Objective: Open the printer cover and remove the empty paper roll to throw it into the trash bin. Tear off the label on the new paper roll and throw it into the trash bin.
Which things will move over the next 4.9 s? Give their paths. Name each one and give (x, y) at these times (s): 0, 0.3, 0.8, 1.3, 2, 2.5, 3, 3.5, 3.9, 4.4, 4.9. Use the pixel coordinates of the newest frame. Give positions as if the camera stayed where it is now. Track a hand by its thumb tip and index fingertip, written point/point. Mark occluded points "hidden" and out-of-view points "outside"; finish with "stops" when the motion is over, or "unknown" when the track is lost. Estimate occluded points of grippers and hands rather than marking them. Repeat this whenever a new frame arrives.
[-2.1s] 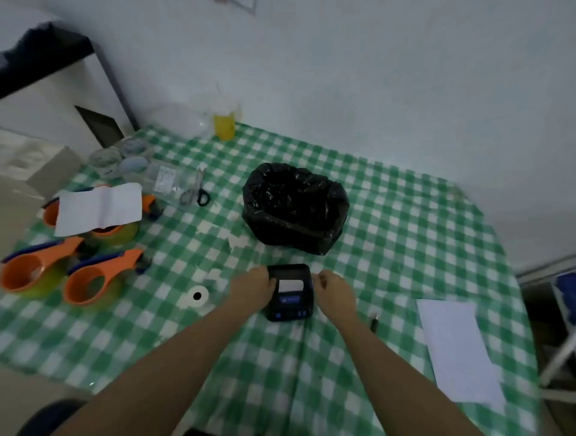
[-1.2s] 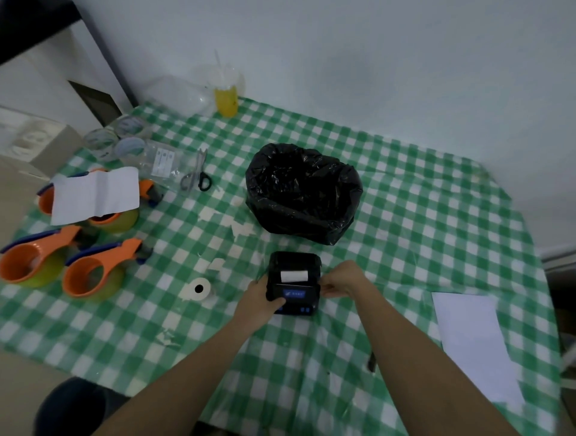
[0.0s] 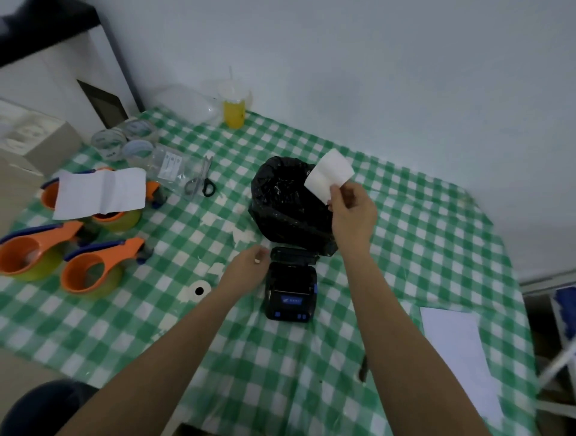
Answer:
nearly empty paper roll: (329, 177) (300, 207) (303, 214) stops
full white paper roll: (200, 291) (200, 291) (218, 288) (238, 284) (280, 269) (281, 263) (281, 275) (281, 276) (281, 274) (280, 273) (273, 269)
small red-bordered label: hidden hidden hidden (249, 278) (282, 264) (281, 262) (282, 272) (282, 270) (281, 267) (284, 269) (315, 251)
left hand: (268, 254)/(269, 253) (265, 258)/(268, 258) (230, 292)/(225, 267) (237, 290)/(235, 270) (268, 246)/(282, 268) (275, 249)/(284, 249) (276, 251)/(279, 266) (278, 246)/(278, 267) (277, 242)/(276, 267) (277, 243)/(271, 269) (270, 241)/(272, 256)
right hand: (336, 187)/(333, 191) (311, 211)/(315, 207) (298, 292)/(291, 287) (275, 289)/(272, 280) (288, 277)/(292, 257) (295, 259)/(289, 248) (290, 264)/(288, 267) (289, 265)/(286, 264) (293, 264)/(291, 263) (298, 267)/(293, 271) (324, 254)/(320, 251)

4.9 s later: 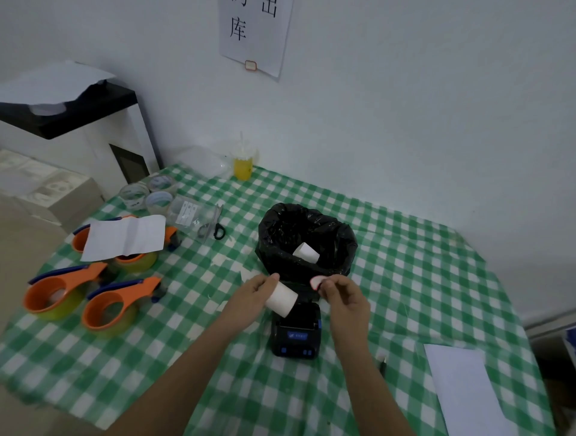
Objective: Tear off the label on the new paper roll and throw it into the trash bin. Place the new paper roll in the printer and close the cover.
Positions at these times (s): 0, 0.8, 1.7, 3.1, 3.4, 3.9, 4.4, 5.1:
full white paper roll: (281, 299) (276, 275) (288, 281) (301, 313) stops
small red-bordered label: (318, 282) (316, 242) (319, 237) (299, 234) stops
left hand: (277, 273)/(279, 289) (271, 254)/(271, 273) (283, 260)/(278, 279) (282, 312)/(281, 306) (282, 316)/(281, 309) (284, 316)/(289, 300) stops
right hand: (325, 284)/(321, 280) (311, 241)/(320, 248) (322, 237)/(322, 234) (303, 321)/(307, 303) (299, 319)/(301, 302) (304, 318)/(305, 301) (308, 327)/(305, 313) (306, 326)/(304, 326)

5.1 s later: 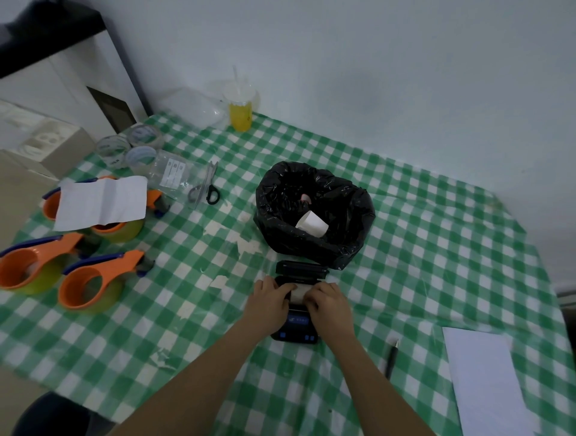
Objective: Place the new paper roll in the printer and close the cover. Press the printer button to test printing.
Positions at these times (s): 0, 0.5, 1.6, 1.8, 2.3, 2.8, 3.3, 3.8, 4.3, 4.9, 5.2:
full white paper roll: (301, 294) (300, 294) (301, 308) stops
left hand: (284, 297)/(292, 280) (272, 280)/(284, 269) (289, 321)/(293, 290) (288, 320)/(293, 289) (286, 323)/(289, 290) (282, 338)/(269, 297) (283, 335)/(267, 297) stops
right hand: (308, 307)/(306, 308) (308, 306)/(309, 306) (317, 312)/(311, 297) (319, 306)/(311, 296) (322, 321)/(316, 300) (322, 333)/(325, 316) stops

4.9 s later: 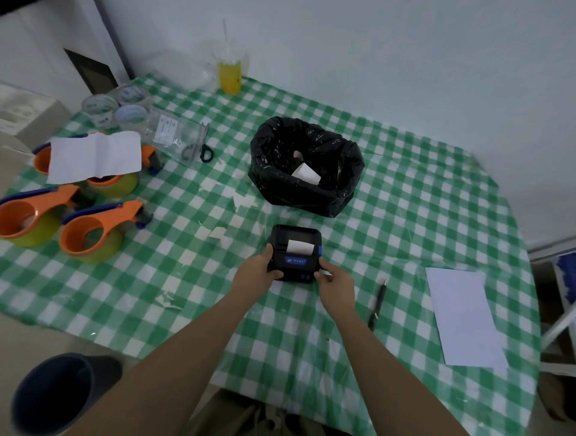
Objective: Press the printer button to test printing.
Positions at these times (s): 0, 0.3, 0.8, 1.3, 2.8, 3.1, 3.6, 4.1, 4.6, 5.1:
left hand: (280, 270)/(266, 240) (280, 270)/(267, 240) (280, 271)/(267, 241) (280, 271)/(267, 241) (281, 272)/(267, 241) (280, 273)/(268, 242) (272, 276)/(270, 248) (275, 277)/(269, 247) (275, 276)/(271, 249) (274, 274)/(274, 253)
right hand: (320, 272)/(322, 258) (321, 273)/(322, 258) (320, 273)/(322, 259) (321, 273)/(322, 258) (320, 272)/(323, 257) (314, 278)/(314, 261) (308, 277)/(312, 266) (311, 278)/(313, 266) (312, 277)/(313, 264) (315, 280)/(314, 263)

